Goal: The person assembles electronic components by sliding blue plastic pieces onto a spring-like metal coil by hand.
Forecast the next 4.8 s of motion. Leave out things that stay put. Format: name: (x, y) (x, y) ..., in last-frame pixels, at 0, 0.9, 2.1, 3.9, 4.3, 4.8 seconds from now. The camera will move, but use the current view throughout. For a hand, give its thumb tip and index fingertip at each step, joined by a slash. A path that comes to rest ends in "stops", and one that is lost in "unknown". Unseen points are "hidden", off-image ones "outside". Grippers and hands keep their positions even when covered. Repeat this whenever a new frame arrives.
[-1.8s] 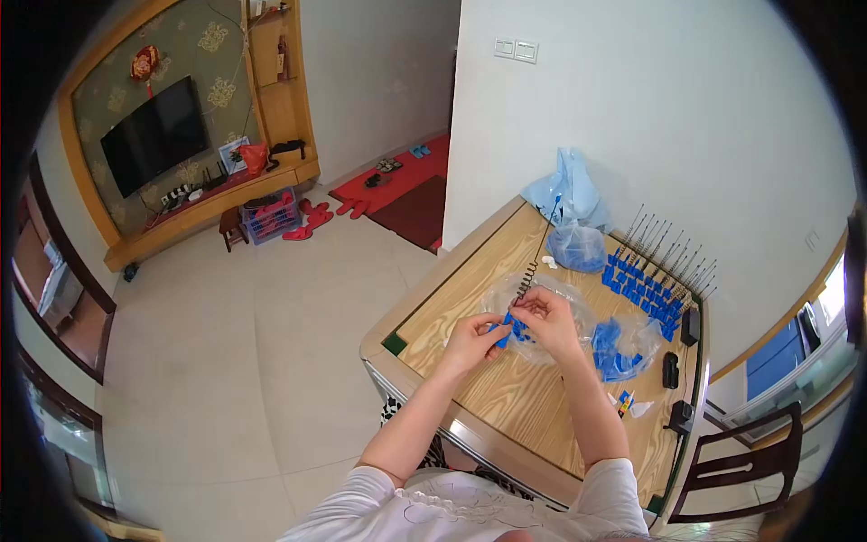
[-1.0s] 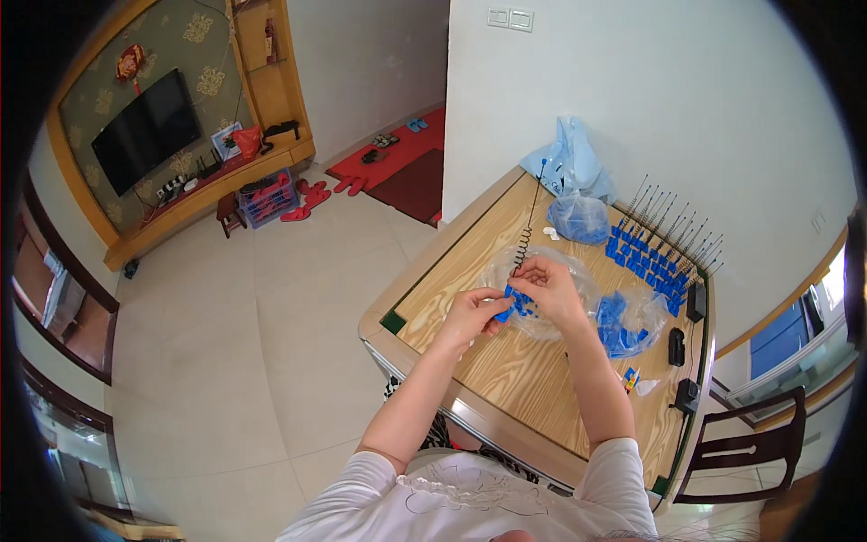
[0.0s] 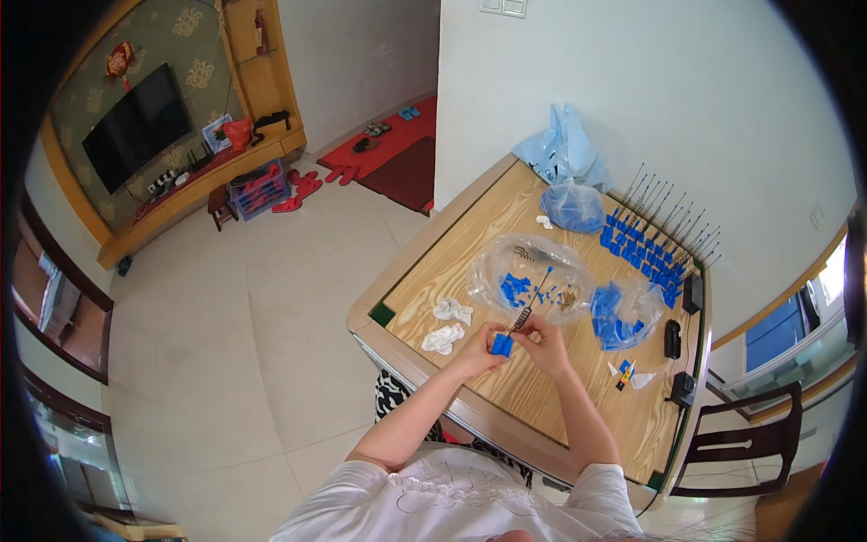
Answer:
coiled metal antenna with blue plastic base: (522, 320) (520, 341) (513, 344) stops
left hand: (509, 360)/(504, 331) (504, 369)/(502, 344) (519, 342)/(525, 341) stops
right hand: (514, 337)/(519, 331) (514, 352)/(522, 346) (512, 355)/(519, 349) stops

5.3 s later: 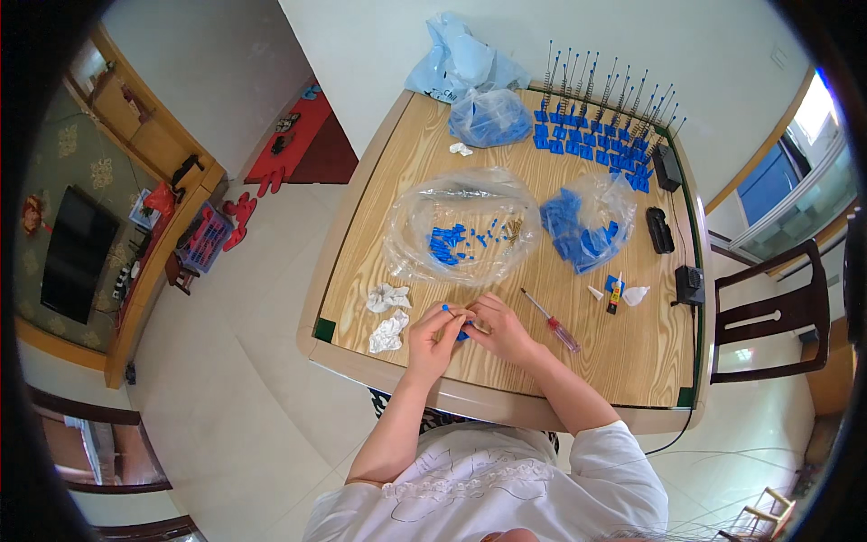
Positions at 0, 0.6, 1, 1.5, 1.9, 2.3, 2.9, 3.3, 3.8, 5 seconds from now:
coiled metal antenna with blue plastic base: (459, 322) (459, 322) (457, 320) (458, 308) (451, 288) (453, 286) (452, 269) stops
left hand: (458, 318)/(468, 317) (460, 318)/(467, 313) (459, 316)/(466, 311) (457, 303)/(464, 300) (445, 266)/(453, 265) (446, 261)/(455, 262) (441, 284)/(449, 286) (456, 298)/(459, 298) (457, 300)/(459, 297) (463, 301)/(465, 298)

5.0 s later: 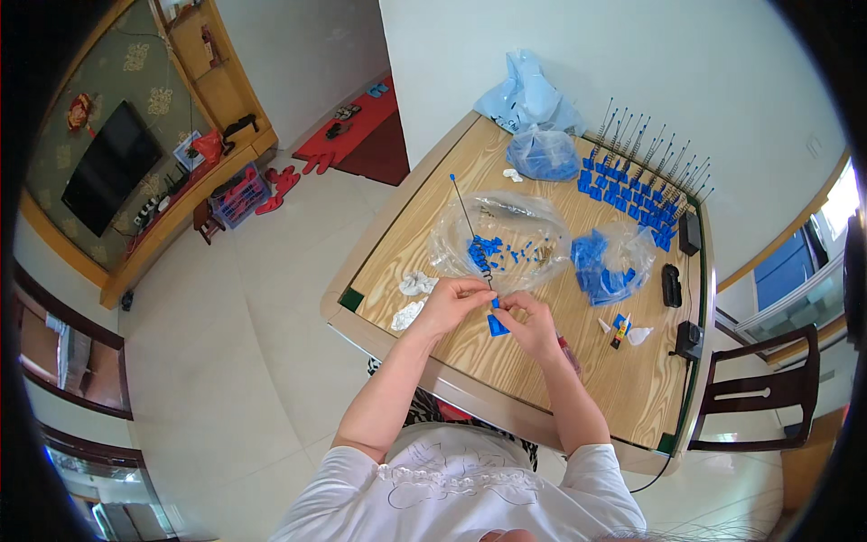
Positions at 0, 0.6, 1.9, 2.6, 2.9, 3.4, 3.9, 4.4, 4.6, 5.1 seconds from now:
coiled metal antenna with blue plastic base: (485, 268) (491, 265) (490, 267) (478, 277) (472, 292) (468, 301) stops
left hand: (492, 298)/(493, 297) (495, 293)/(497, 291) (496, 296)/(497, 294) (482, 303)/(482, 301) (469, 312)/(469, 305) (467, 317)/(465, 312) (468, 319)/(465, 312) (466, 323)/(465, 312) stops
right hand: (498, 316)/(500, 306) (501, 314)/(503, 304) (503, 313)/(505, 304) (489, 315)/(491, 308) (473, 319)/(475, 313) (473, 325)/(475, 317) (479, 314)/(481, 295) (453, 267)/(454, 294) stops

